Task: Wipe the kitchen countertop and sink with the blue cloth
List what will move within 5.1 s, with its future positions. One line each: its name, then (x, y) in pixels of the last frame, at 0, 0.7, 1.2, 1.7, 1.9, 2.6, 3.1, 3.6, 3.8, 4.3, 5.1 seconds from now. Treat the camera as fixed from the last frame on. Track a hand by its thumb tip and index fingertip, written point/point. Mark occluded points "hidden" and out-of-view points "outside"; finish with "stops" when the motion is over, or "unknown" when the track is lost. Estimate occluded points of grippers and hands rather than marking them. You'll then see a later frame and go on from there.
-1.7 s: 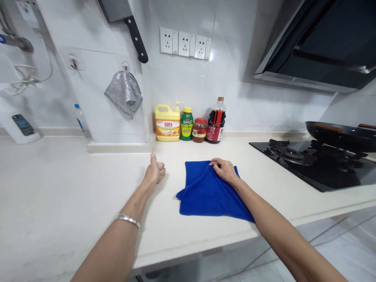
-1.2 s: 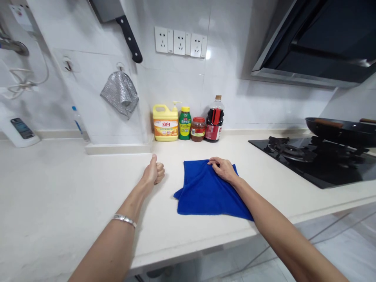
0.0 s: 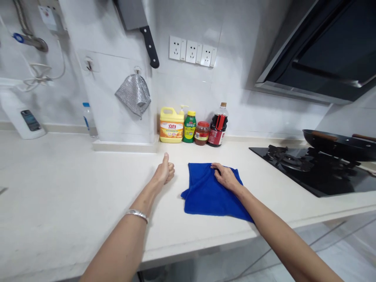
blue cloth: (214, 190) (225, 202) (251, 190) (251, 188) (250, 190) (244, 199) (241, 207) (237, 215) (217, 222) (214, 229) (293, 207)
left hand: (168, 154)/(166, 170) (179, 157)/(170, 172) (178, 156)/(170, 172) (175, 154)/(184, 165) (172, 153)/(182, 161) (172, 152)/(182, 156) (180, 155)/(189, 163) (182, 156)/(190, 163) (183, 157)/(190, 164) (179, 157)/(187, 164) (193, 167)/(191, 178)
right hand: (216, 171)/(210, 165) (222, 189)/(214, 178) (246, 185)/(244, 176) (243, 185)/(243, 176) unknown

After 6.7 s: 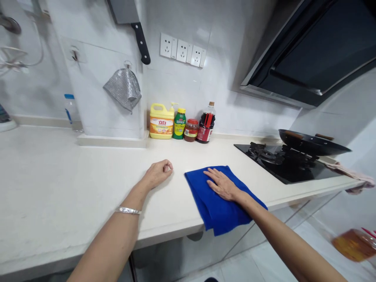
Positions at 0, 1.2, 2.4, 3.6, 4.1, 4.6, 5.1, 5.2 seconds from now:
blue cloth: (222, 197) (227, 186) (228, 186) (227, 186) (226, 195) (219, 209) (182, 217) (169, 219)
left hand: (170, 172)/(171, 171) (160, 146)/(157, 163) (159, 145)/(169, 153) (156, 143)/(168, 148) (169, 153)/(173, 160) unknown
right hand: (207, 182)/(204, 173) (214, 170)/(214, 164) (214, 170)/(213, 164) (214, 170)/(213, 164) (214, 179)/(214, 171) (215, 203)/(213, 188) (170, 220)/(172, 196) (154, 224)/(159, 198)

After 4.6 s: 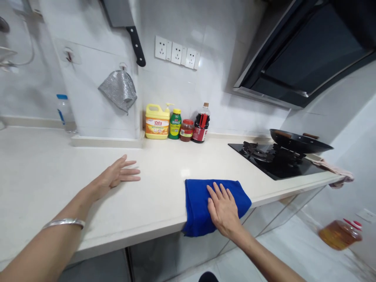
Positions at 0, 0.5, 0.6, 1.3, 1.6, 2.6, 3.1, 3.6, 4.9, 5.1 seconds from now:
blue cloth: (213, 204) (178, 213) (166, 215) (197, 203) (234, 191) (212, 209) (204, 213) (187, 215) (201, 199) (201, 183)
right hand: (210, 199)/(208, 185) (167, 216)/(168, 194) (151, 220)/(156, 195) (185, 195)/(183, 178) (224, 181)/(223, 172) (202, 224)/(205, 202) (192, 229)/(189, 208) (179, 234)/(178, 208) (187, 197)/(181, 180) (187, 175)/(185, 164)

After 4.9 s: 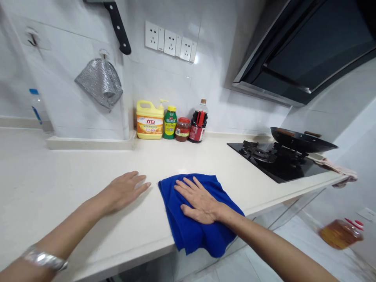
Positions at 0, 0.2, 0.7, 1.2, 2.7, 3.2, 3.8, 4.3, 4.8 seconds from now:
blue cloth: (197, 211) (198, 189) (208, 163) (175, 157) (193, 200) (251, 191) (258, 181) (217, 169) (188, 195)
left hand: (147, 188)/(147, 181) (150, 172)/(148, 173) (159, 179)/(154, 187) (159, 183)/(156, 188) (157, 182)/(151, 192) (150, 184)/(153, 188) (161, 181)/(156, 192) (161, 179)/(152, 192) (160, 181)/(156, 190)
right hand: (180, 210)/(174, 187) (182, 181)/(180, 168) (197, 155)/(203, 151) (161, 150)/(169, 145) (180, 201)/(173, 182) (243, 186)/(240, 175) (246, 169)/(251, 166) (207, 159)/(213, 155) (168, 186)/(174, 171)

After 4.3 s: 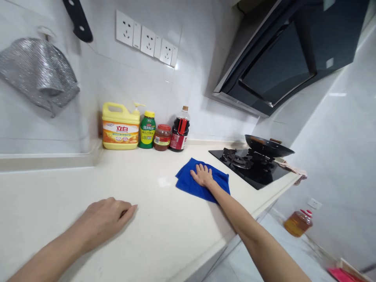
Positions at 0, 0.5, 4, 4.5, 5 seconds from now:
blue cloth: (201, 181) (171, 220) hidden hidden (140, 206)
right hand: (191, 170)/(197, 165) (145, 214)/(153, 191) (165, 211)/(163, 206) (188, 197)/(180, 194) (209, 198)/(201, 191)

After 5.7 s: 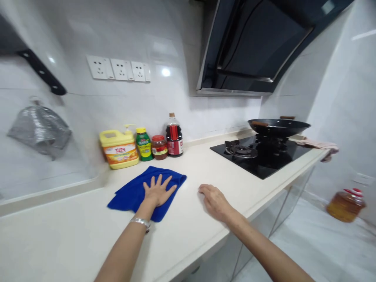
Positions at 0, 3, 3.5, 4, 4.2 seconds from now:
blue cloth: (148, 191) outside outside outside outside
left hand: (177, 185)/(170, 177) outside outside (13, 232)/outside (33, 232)/(12, 233)

